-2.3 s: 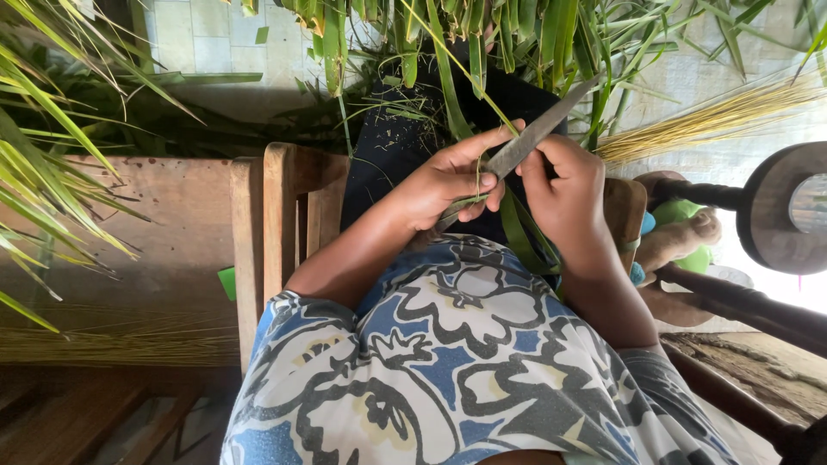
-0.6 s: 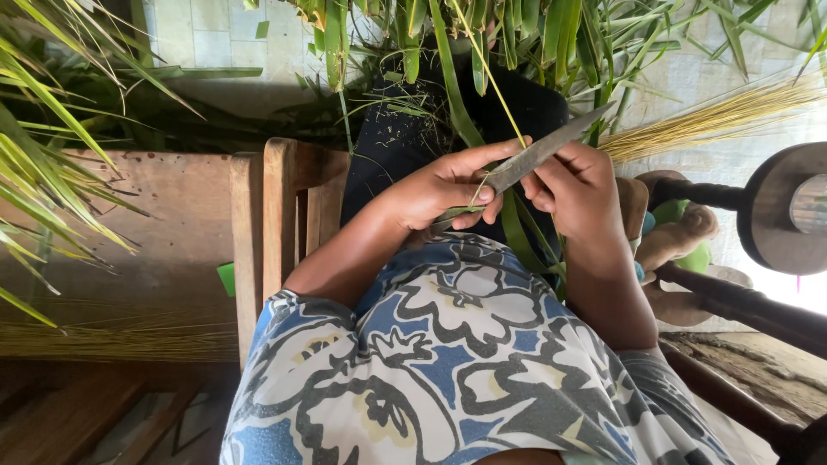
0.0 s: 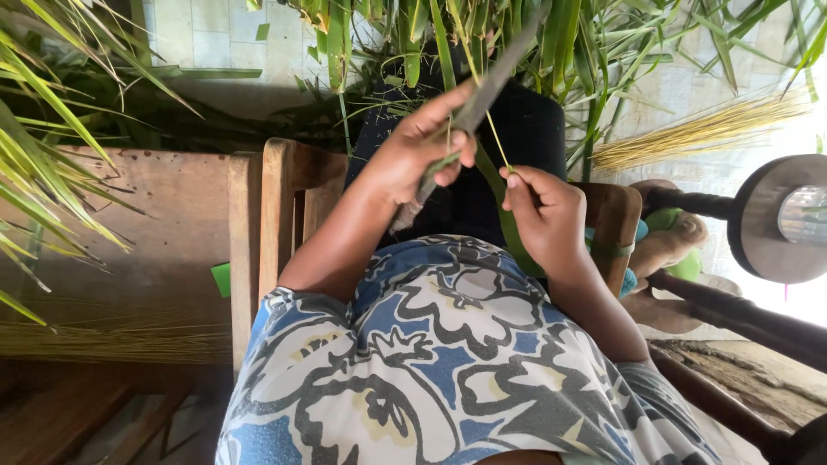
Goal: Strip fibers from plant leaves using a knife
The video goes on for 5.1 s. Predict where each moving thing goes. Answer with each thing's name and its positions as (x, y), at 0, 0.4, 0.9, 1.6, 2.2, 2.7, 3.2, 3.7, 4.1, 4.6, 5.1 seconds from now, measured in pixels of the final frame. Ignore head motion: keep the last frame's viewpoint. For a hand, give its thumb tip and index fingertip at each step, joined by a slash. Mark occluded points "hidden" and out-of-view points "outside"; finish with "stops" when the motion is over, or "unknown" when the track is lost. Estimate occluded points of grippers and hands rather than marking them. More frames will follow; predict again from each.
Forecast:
long metal knife: (470, 116) (470, 134) (436, 101) (484, 143) (498, 161) (511, 170) (509, 156) (492, 133) (496, 155) (514, 173) (495, 136)
thin yellow palm leaf midrib: (481, 93) (474, 84) (462, 90) (484, 84) (478, 82) (490, 81) (494, 76) (488, 84) (483, 81) (494, 84) (495, 87)
left hand: (464, 142)/(475, 83) (463, 155)/(479, 98) (431, 122)/(438, 65) (479, 161)/(495, 106) (487, 183)/(507, 133) (496, 194)/(520, 141) (499, 174)/(516, 130) (485, 151)/(497, 105) (487, 177)/(505, 131) (500, 192)/(527, 146) (484, 157)/(500, 109)
right hand: (511, 180)/(503, 172) (519, 178)/(507, 172) (532, 180)/(524, 171) (525, 168)/(514, 165) (526, 154)/(522, 148) (535, 150)/(520, 179) (530, 156)/(526, 157) (522, 167)/(516, 155) (523, 161)/(515, 154) (531, 159)/(521, 171) (523, 171)/(512, 167)

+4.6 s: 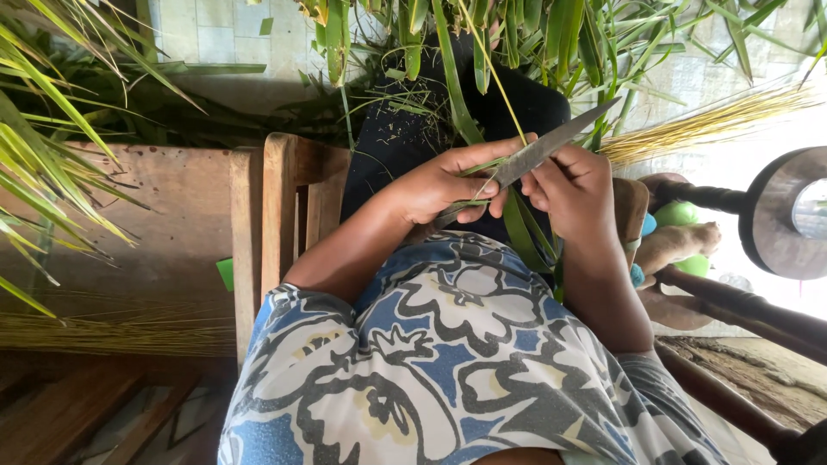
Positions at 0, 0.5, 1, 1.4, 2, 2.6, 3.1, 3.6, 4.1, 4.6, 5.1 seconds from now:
long metal knife: (516, 167) (496, 129) (514, 162) (477, 113) (421, 89) (369, 77) (424, 86) (498, 143) (513, 166) (512, 168) (517, 151)
thin yellow palm leaf midrib: (495, 75) (496, 78) (491, 68) (478, 76) (463, 85) (496, 104) (489, 94) (479, 79) (477, 78) (486, 75) (505, 75)
left hand: (501, 186)/(529, 139) (485, 150)/(502, 101) (497, 187)/(521, 136) (469, 139)/(483, 83) (418, 113)/(424, 61) (370, 90)/(366, 35) (424, 108)/(424, 58) (483, 162)/(511, 114) (490, 188)/(526, 138) (487, 187)/(526, 143) (499, 171)/(527, 122)
right hand: (533, 152)/(523, 164) (525, 165)/(514, 161) (532, 156)/(521, 152) (522, 164)/(520, 152) (564, 173)/(555, 165) (682, 213)/(676, 204) (702, 171)/(713, 149) (534, 171)/(531, 155) (538, 157)/(524, 163) (533, 162)/(521, 168) (536, 157)/(527, 153)

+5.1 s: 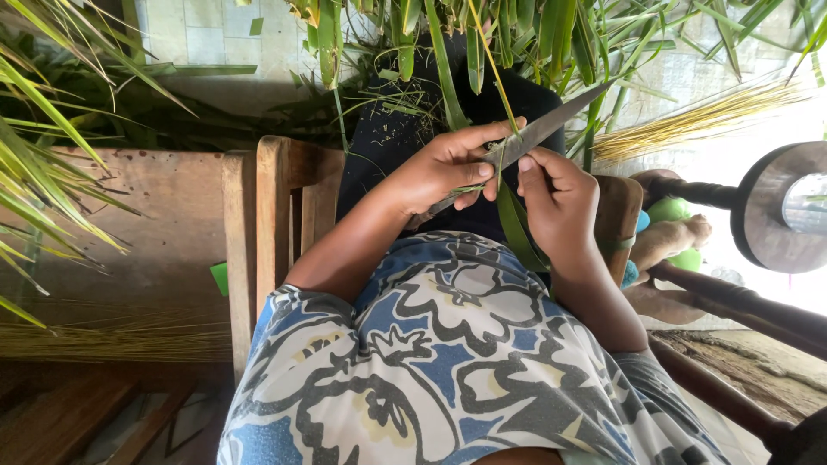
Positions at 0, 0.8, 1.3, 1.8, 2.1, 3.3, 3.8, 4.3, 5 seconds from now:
long metal knife: (509, 151) (481, 117) (513, 165) (500, 138) (473, 108) (501, 157) (465, 110) (514, 161) (515, 149)
thin yellow palm leaf midrib: (496, 75) (484, 85) (498, 80) (495, 85) (482, 89) (473, 83) (471, 87) (490, 77) (484, 74)
left hand: (492, 171)/(518, 122) (468, 144)/(487, 94) (496, 184)/(525, 136) (485, 158)/(506, 114) (463, 132)/(480, 86) (487, 175)/(510, 133) (456, 134)/(471, 89) (502, 182)/(521, 135) (506, 170)/(517, 125)
right hand: (528, 157)/(519, 153) (520, 177)/(518, 162) (526, 161)/(516, 190) (521, 171)/(511, 162) (518, 183)/(512, 167) (521, 159)/(513, 150) (525, 174)/(507, 176) (541, 144)/(534, 152) (532, 153)/(528, 146)

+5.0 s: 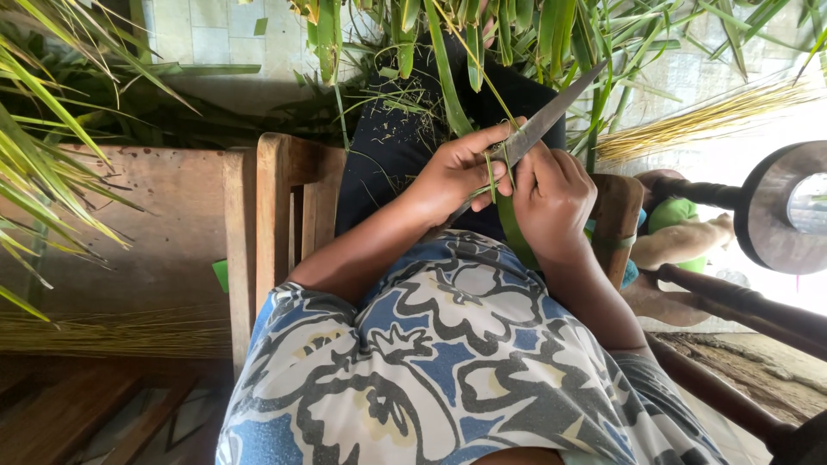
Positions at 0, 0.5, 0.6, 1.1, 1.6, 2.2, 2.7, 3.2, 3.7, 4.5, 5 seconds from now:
long metal knife: (514, 147) (492, 116) (487, 110) (505, 157) (504, 151) (438, 87) (501, 152) (434, 90) (489, 133) (494, 150) (491, 144)
thin yellow palm leaf midrib: (483, 72) (475, 80) (473, 78) (481, 75) (482, 75) (473, 85) (468, 75) (463, 87) (469, 80) (471, 82) (443, 75)
left hand: (505, 168)/(517, 123) (482, 139)/(487, 100) (480, 134)/(488, 96) (489, 175)/(510, 134) (493, 170)/(509, 128) (436, 106)/(443, 57) (490, 170)/(511, 122) (433, 110)/(433, 58) (479, 151)/(493, 108) (481, 169)/(501, 131) (477, 165)/(497, 124)
right hand: (531, 151)/(527, 145) (522, 154)/(522, 144) (524, 153)/(524, 143) (517, 153)/(506, 161) (522, 152)/(507, 160) (523, 171)/(520, 155) (526, 159)/(519, 146) (530, 171)/(519, 161) (520, 154)/(518, 137) (514, 152)/(518, 140) (520, 145)/(513, 138)

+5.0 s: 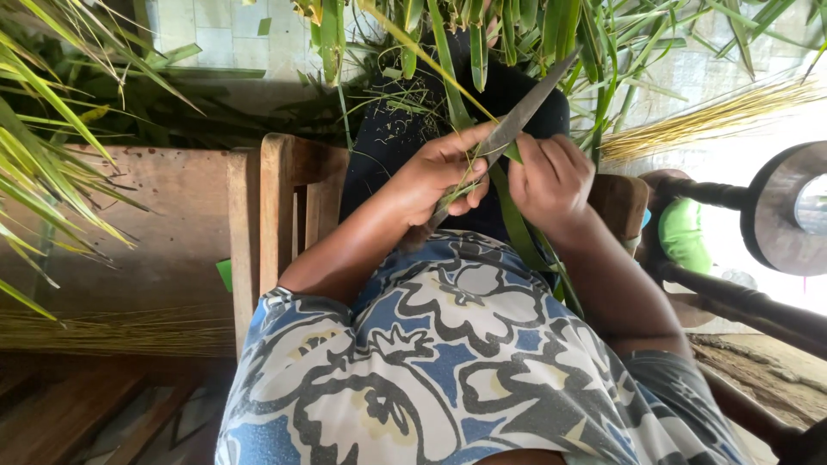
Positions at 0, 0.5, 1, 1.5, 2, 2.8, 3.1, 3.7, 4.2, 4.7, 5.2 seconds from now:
long metal knife: (494, 143) (495, 145) (488, 151) (482, 128) (493, 146) (504, 140) (432, 94) (472, 131) (495, 144) (494, 141) (451, 108)
thin yellow palm leaf midrib: (446, 75) (474, 81) (477, 85) (476, 88) (469, 80) (489, 79) (489, 97) (536, 110) (614, 205) (619, 222) (603, 206)
left hand: (480, 165)/(500, 124) (490, 161)/(502, 120) (485, 166)/(500, 121) (472, 143)/(486, 105) (483, 165)/(501, 124) (493, 157)/(512, 121) (437, 107)/(432, 63) (463, 144)/(470, 123) (489, 156)/(502, 120) (490, 156)/(498, 107) (451, 125)/(451, 72)
right hand: (524, 145)/(516, 137) (519, 160)/(517, 149) (520, 159)/(514, 151) (519, 165)/(511, 169) (524, 165)/(522, 155) (506, 156)/(502, 141) (522, 152)/(512, 144) (569, 127)/(579, 127) (546, 152)/(557, 159) (554, 163)/(563, 169) (556, 163)/(571, 171)

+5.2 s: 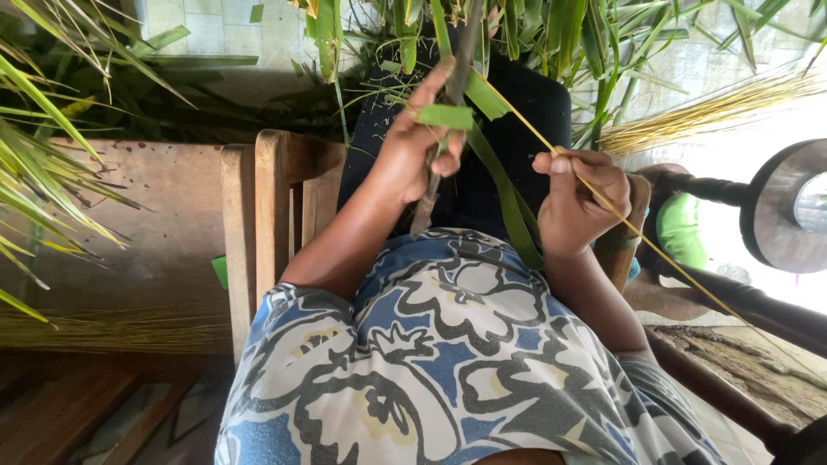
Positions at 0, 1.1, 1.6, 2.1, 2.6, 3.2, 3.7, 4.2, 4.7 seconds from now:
long metal knife: (451, 101) (443, 92) (484, 139) (463, 125) (458, 112) (486, 144) (459, 111) (481, 140) (437, 94)
thin yellow palm leaf midrib: (607, 204) (582, 208) (575, 239) (572, 242) (593, 225) (568, 244) (567, 242) (568, 235) (575, 242)
left hand: (452, 118)/(451, 62) (444, 101)/(452, 59) (476, 152)/(499, 103) (454, 135)/(470, 85) (449, 130)/(470, 83) (474, 164)/(503, 124) (452, 129)/(471, 83) (474, 152)/(497, 111) (433, 100)/(447, 59)
right hand: (560, 158)/(575, 167) (552, 170)/(564, 186) (524, 167)/(535, 181) (522, 169)/(531, 183) (547, 174)/(563, 191) (529, 177)/(536, 191) (526, 179)/(536, 193) (523, 176)/(534, 188) (532, 178)/(539, 194)

